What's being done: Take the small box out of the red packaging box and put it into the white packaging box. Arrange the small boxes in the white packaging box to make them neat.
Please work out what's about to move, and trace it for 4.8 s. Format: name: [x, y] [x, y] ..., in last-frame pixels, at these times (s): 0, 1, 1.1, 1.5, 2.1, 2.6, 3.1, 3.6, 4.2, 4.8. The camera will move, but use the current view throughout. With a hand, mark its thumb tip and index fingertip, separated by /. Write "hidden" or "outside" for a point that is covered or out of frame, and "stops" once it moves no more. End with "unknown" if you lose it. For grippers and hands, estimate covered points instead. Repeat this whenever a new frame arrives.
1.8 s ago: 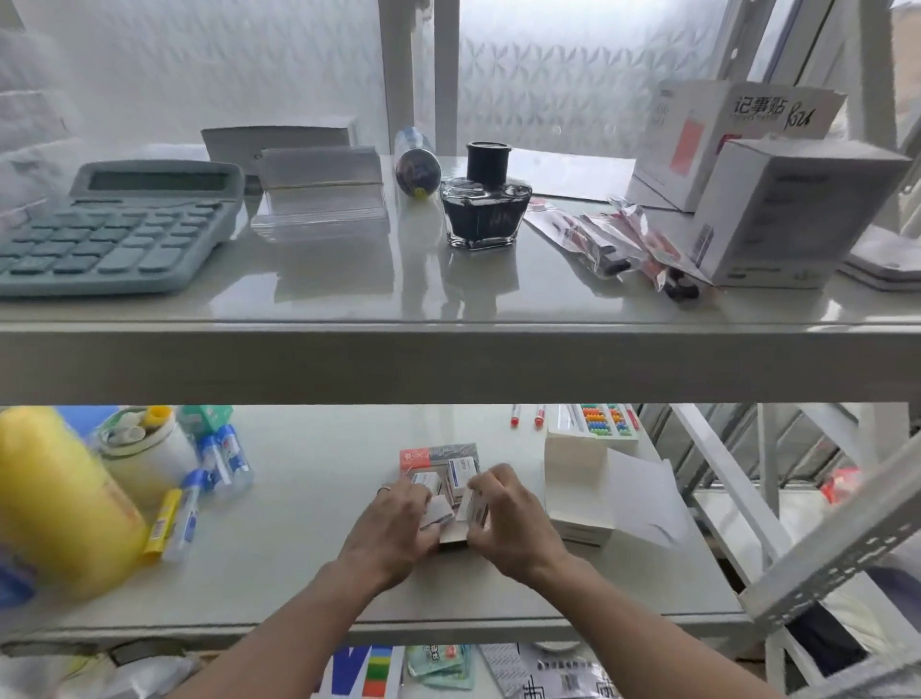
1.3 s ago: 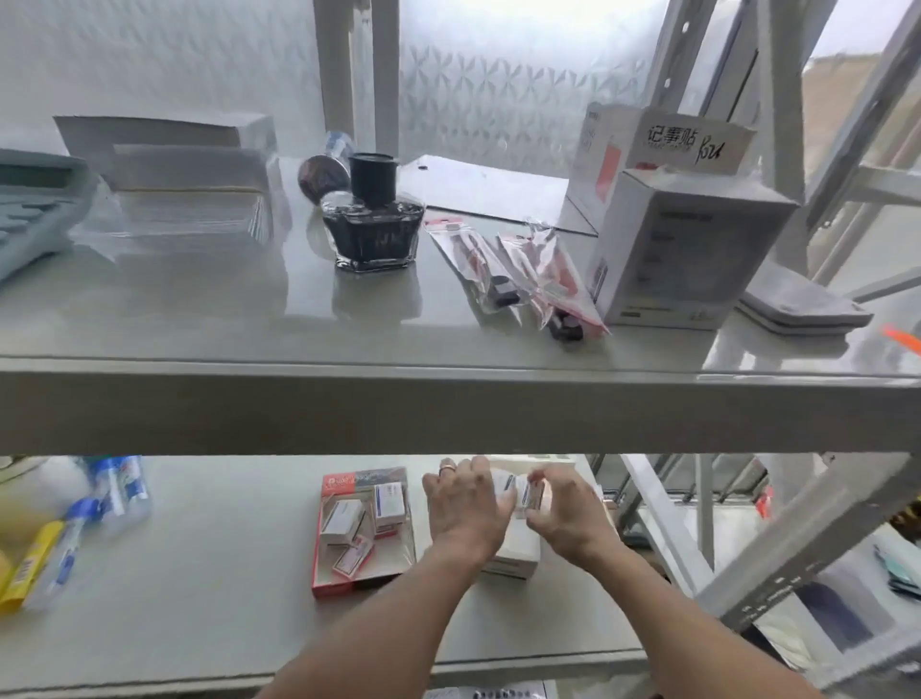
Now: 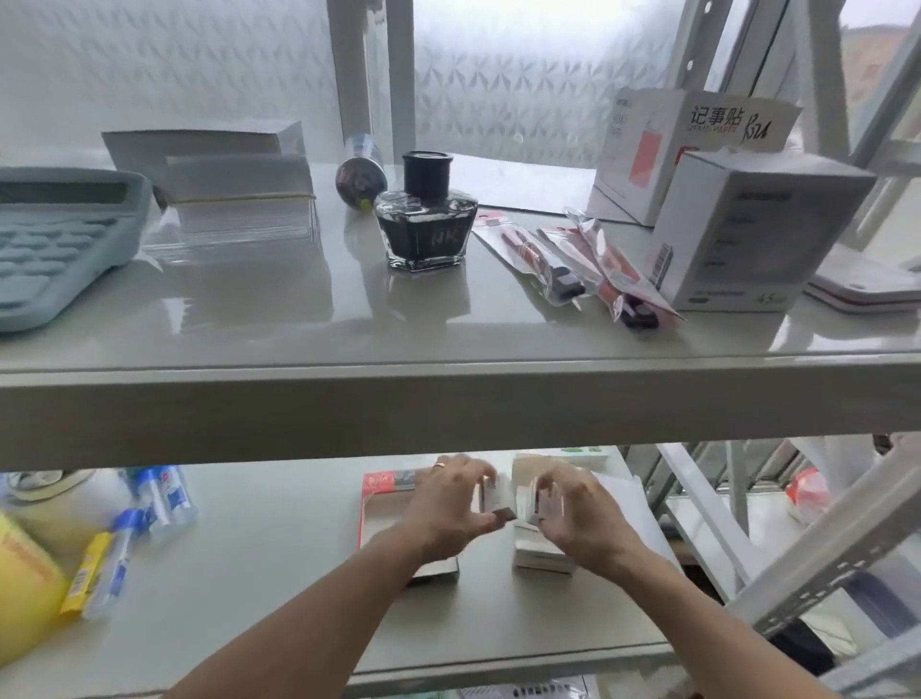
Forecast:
small white and blue box: [498, 497] [530, 523] [530, 523] [530, 523] [530, 523] [530, 523] [530, 523] [530, 523] [539, 527] [543, 529]
small white and blue box: [544, 502] [559, 531] stops
small red and white box: hidden [399, 557] [399, 558] [387, 550] [377, 545] [389, 540] [391, 538] stops
small red and white box: hidden [421, 518] [421, 520] [420, 524] [427, 527] [412, 538] [414, 537] [417, 533] stops
left hand: [510, 513]/[494, 479] [390, 569]/[412, 540] [390, 570]/[411, 542] [386, 560]/[395, 524] [383, 556]/[382, 518] [398, 553]/[395, 512] [397, 552]/[395, 510] [464, 511]/[467, 484] [539, 508]/[538, 497] [554, 522]/[539, 501]
right hand: [546, 518]/[540, 496] [426, 526]/[422, 506] [422, 529]/[420, 509] [437, 520]/[432, 506] [432, 534]/[425, 507] [415, 546]/[414, 508] [413, 551]/[413, 511] [526, 481]/[513, 468] [557, 499]/[542, 495] [555, 507]/[555, 518]

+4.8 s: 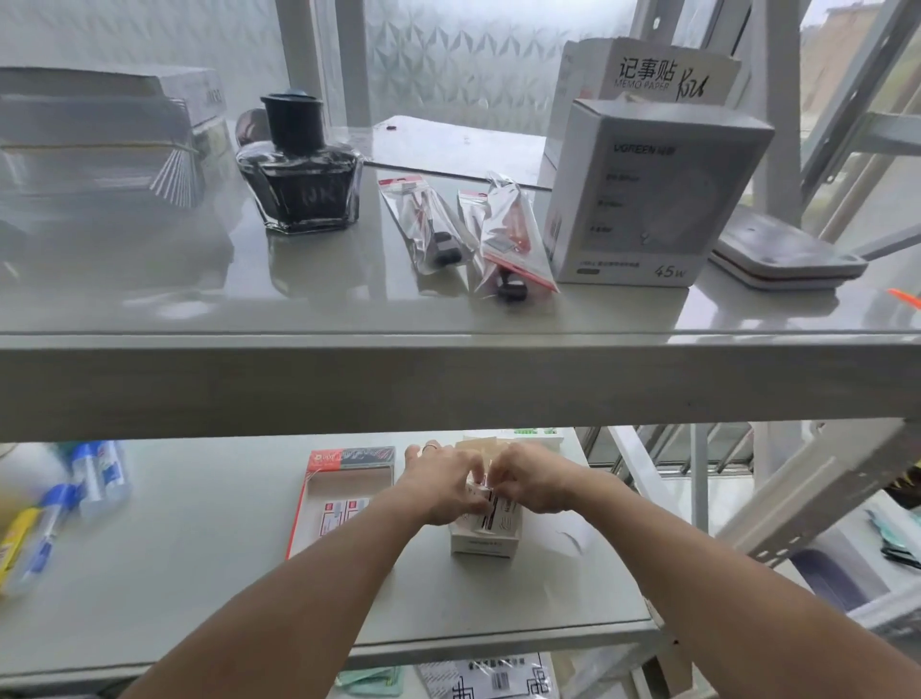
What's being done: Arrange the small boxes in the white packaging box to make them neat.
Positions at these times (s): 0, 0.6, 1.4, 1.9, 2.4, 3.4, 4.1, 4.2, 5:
small white and blue box: hidden [501, 484] [487, 489] [478, 492] [475, 486] [498, 486] [497, 493] [498, 492] [499, 486]
left hand: [492, 504]/[480, 482] [466, 489]/[470, 502] [451, 501]/[478, 507] [446, 509]/[471, 503] [450, 500]/[465, 482] [461, 492]/[467, 494] [469, 536]/[475, 484] [471, 533]/[475, 483] [477, 523]/[476, 490]
right hand: [497, 488]/[496, 500] [507, 473]/[491, 473] [463, 495]/[463, 494] [481, 494]/[478, 502] [476, 505]/[477, 493] [505, 499]/[515, 488] [495, 542]/[499, 496] [493, 537]/[499, 494] [494, 521]/[499, 489]

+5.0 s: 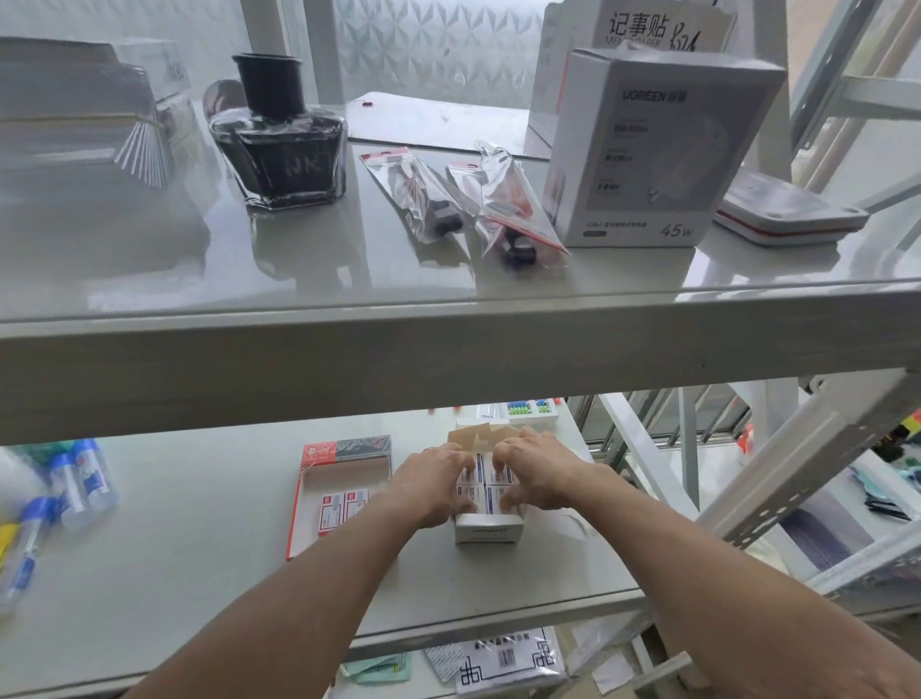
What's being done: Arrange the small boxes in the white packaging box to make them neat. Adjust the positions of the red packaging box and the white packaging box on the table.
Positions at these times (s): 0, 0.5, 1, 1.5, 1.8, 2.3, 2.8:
left hand: [479, 505]/[475, 473] [475, 510]/[476, 473] [376, 497]/[386, 484] [323, 571]/[328, 560] [322, 568]/[323, 565] [316, 577]/[317, 575] [318, 578]/[316, 574]
right hand: [496, 502]/[498, 471] [497, 512]/[498, 475] [512, 519]/[509, 493] [514, 534]/[503, 533] [510, 532]/[498, 534] [512, 537]/[505, 541] [504, 536]/[498, 539]

